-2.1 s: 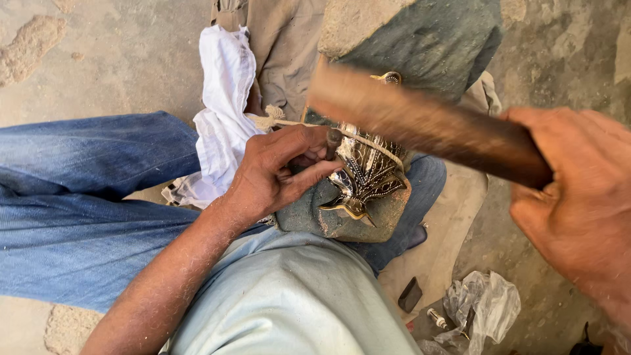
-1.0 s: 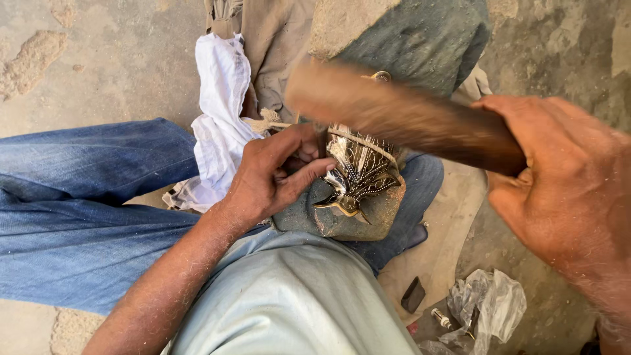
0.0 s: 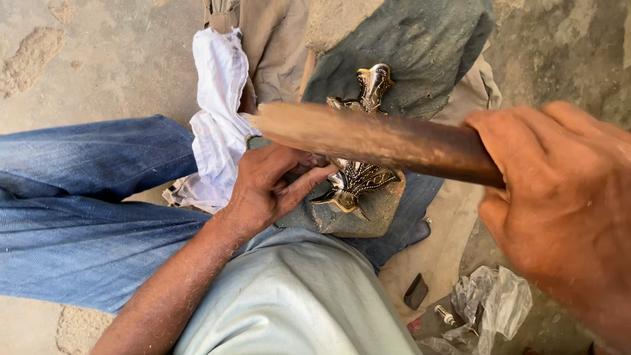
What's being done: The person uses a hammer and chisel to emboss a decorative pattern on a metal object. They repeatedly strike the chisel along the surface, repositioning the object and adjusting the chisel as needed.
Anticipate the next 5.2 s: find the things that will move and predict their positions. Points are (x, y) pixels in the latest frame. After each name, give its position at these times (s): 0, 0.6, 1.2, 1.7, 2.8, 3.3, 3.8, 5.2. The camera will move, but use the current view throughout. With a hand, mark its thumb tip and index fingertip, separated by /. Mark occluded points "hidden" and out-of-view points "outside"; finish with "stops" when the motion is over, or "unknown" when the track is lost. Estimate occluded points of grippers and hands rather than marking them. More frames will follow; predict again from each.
wooden mallet stick: (385, 141) (374, 162) (353, 152) (377, 164) (412, 166) (452, 139) (536, 152) (541, 294)
metal chisel: (320, 161) hidden hidden hidden hidden (339, 165) (375, 171) (401, 206)
left hand: (330, 175)/(312, 160) (326, 181)/(318, 165) (321, 177)/(314, 157) (328, 186)/(316, 174) (330, 194)/(328, 177) (341, 190)/(339, 158) (366, 199)/(383, 169) (380, 225)/(433, 209)
right hand: (487, 178)/(483, 135) (472, 176)/(454, 126) (479, 190)/(478, 155) (489, 199)/(480, 159) (512, 197)/(505, 161) (530, 183)/(532, 153) (467, 203)/(495, 171) (456, 288)/(475, 287)

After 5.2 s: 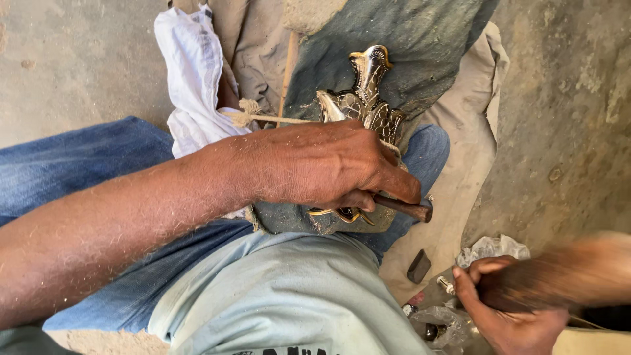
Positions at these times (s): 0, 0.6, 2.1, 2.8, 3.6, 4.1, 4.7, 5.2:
wooden mallet stick: (552, 279) (562, 296) (412, 199) (549, 206) (559, 231) (490, 221) (559, 221) (552, 223)
metal chisel: (399, 205) (399, 206) (256, 113) (395, 172) (409, 192) (411, 190) (408, 186) (402, 182)
left hand: (376, 228)/(436, 208) (370, 221)/(422, 204) (269, 120)/(261, 98) (379, 195)/(410, 162) (381, 210)/(432, 190) (384, 208)/(445, 189) (377, 202)/(429, 181) (372, 198)/(426, 173)
right hand: (461, 273)/(481, 271) (461, 265)/(485, 264) (373, 233)/(385, 210) (481, 243)/(513, 212) (471, 233)/(485, 222) (467, 232)/(485, 221) (473, 228)/(494, 218) (470, 225)/(486, 216)

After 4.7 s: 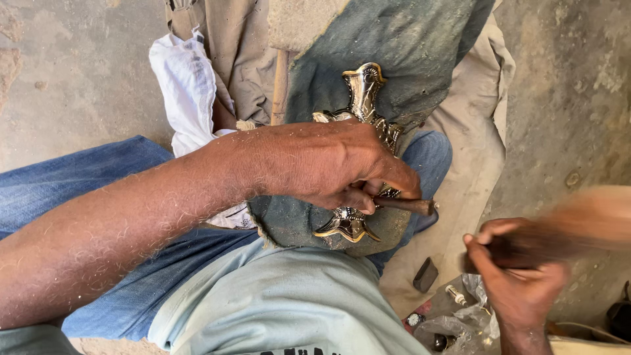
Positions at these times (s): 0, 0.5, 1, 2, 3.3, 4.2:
wooden mallet stick: (562, 235) (555, 236) (481, 217) (554, 205) (501, 189) (482, 187)
metal chisel: (402, 204) (397, 199) (397, 195) (389, 185) (383, 181) (379, 179)
left hand: (371, 219)/(424, 199) (367, 215)/(421, 190) (363, 214)/(418, 186) (363, 208)/(412, 176) (357, 204)/(406, 176) (352, 201)/(402, 172)
right hand: (474, 240)/(495, 231) (471, 236)/(487, 228) (464, 234)/(481, 221) (463, 228)/(475, 218) (453, 216)/(470, 207) (462, 217)/(476, 207)

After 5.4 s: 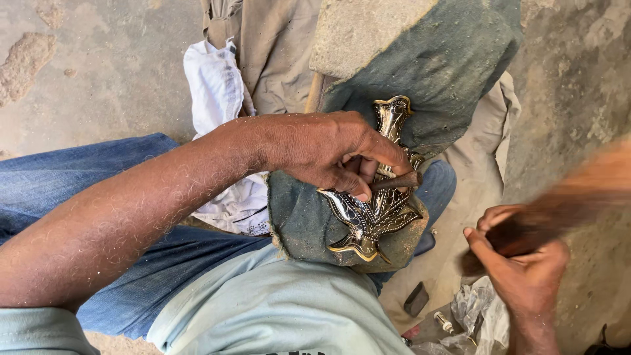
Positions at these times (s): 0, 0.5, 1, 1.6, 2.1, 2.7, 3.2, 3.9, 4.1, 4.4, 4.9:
wooden mallet stick: (557, 209) (517, 184) (563, 218) (411, 242) (395, 262) (405, 251) stops
metal chisel: (393, 183) (389, 178) (387, 171) (316, 127) (318, 127) (336, 139) (347, 163) (360, 168) (348, 179) (337, 221) (320, 340)
engraved vase-shaped metal piece: (377, 181) (377, 181) (377, 181) (377, 181) (377, 181) (389, 176) (393, 177) (393, 182) (391, 184) (387, 189) (384, 188)
grey-green cloth: (414, 126) (414, 126) (414, 126) (414, 126) (414, 126) (414, 126) (414, 126) (379, 153) (391, 161) (379, 168) (379, 168)
beige rope loop: hidden hidden hidden (362, 165) (362, 165) (362, 165) (362, 165) (362, 165) (362, 165) (354, 202) (358, 214)
left hand: (367, 203)/(414, 176) (364, 198)/(411, 175) (362, 193)/(406, 167) (322, 166)/(327, 133) (327, 142)/(319, 118) (372, 197)/(344, 111) (372, 210)/(362, 117) (370, 218)/(390, 119) (370, 219)/(386, 111) (345, 232)/(331, 201) (340, 340)/(353, 320)
right hand: (464, 229)/(478, 218) (475, 218)/(487, 209) (488, 209)/(519, 200) (399, 255)/(414, 230) (374, 280)/(382, 258) (354, 261)/(357, 244) (426, 226)/(424, 210) (404, 66)/(390, 61) (453, 98)/(442, 75) (428, 124)/(437, 110) (459, 136)/(467, 126)

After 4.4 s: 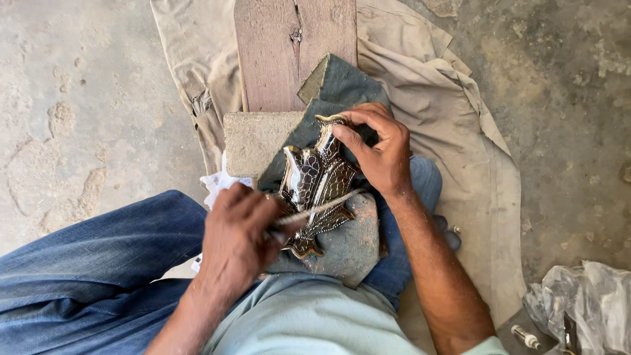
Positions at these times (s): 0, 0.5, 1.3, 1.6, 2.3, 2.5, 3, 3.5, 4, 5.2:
wooden mallet stick: (384, 250) (384, 250) hidden hidden (512, 141) (511, 60) (432, 37) (431, 74) (433, 97) (426, 110)
metal chisel: (289, 226) (289, 329) (310, 264) (294, 185) (339, 106) (333, 101) (344, 108) (347, 107) (345, 113) (344, 121)
beige rope loop: (315, 209) (301, 215) (319, 228) (303, 232) stops
left hand: (299, 233)/(278, 211) (312, 330)/(319, 309) (309, 266)/(321, 237) (271, 203)/(291, 175) (338, 136)/(329, 116) (336, 131)/(326, 109) (340, 138)/(344, 102) (343, 138)/(349, 97) (340, 141)/(346, 106) (331, 149)/(342, 117)
right hand: (335, 126)/(340, 112) (411, 123)/(414, 111) (362, 172)/(361, 162) (379, 180)/(382, 157) (452, 191)/(471, 169) (462, 146)/(473, 122) (463, 111)/(457, 79) (477, 130)/(476, 98) (485, 144)/(486, 111) (488, 158)/(492, 127)

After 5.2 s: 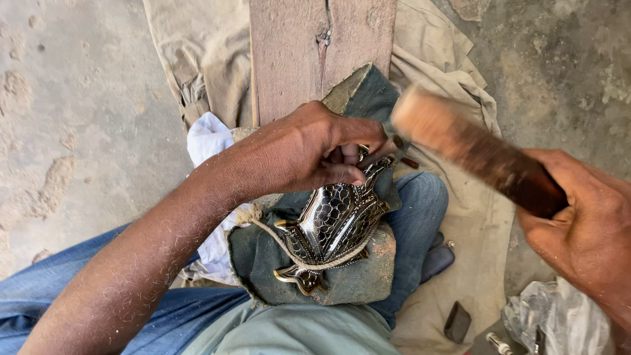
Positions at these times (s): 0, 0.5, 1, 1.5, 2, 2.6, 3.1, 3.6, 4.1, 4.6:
wooden mallet stick: (478, 153) (468, 156) (568, 108) (532, 87) (465, 143) (530, 105) (528, 97) (599, 133) (552, 100) (622, 184)
metal chisel: (381, 153) (382, 155) (375, 136) (373, 134) (379, 140) (378, 140) (377, 134) (376, 140) (375, 142) (371, 147)
left hand: (363, 185)/(378, 147) (370, 185)/(386, 147) (367, 171)/(378, 127) (363, 168)/(378, 124) (364, 169)/(382, 126) (365, 172)/(382, 126) (366, 168)/(379, 122) (364, 172)/(380, 127) (364, 174)/(379, 130) (360, 177)/(370, 136)
right hand: (520, 199)/(533, 168) (518, 194)/(522, 158) (509, 172)/(530, 133) (489, 177)/(490, 145) (502, 183)/(509, 158) (506, 174)/(518, 124) (524, 185)/(524, 144) (521, 175)/(542, 140) (515, 187)/(514, 146) (550, 162)/(599, 128)

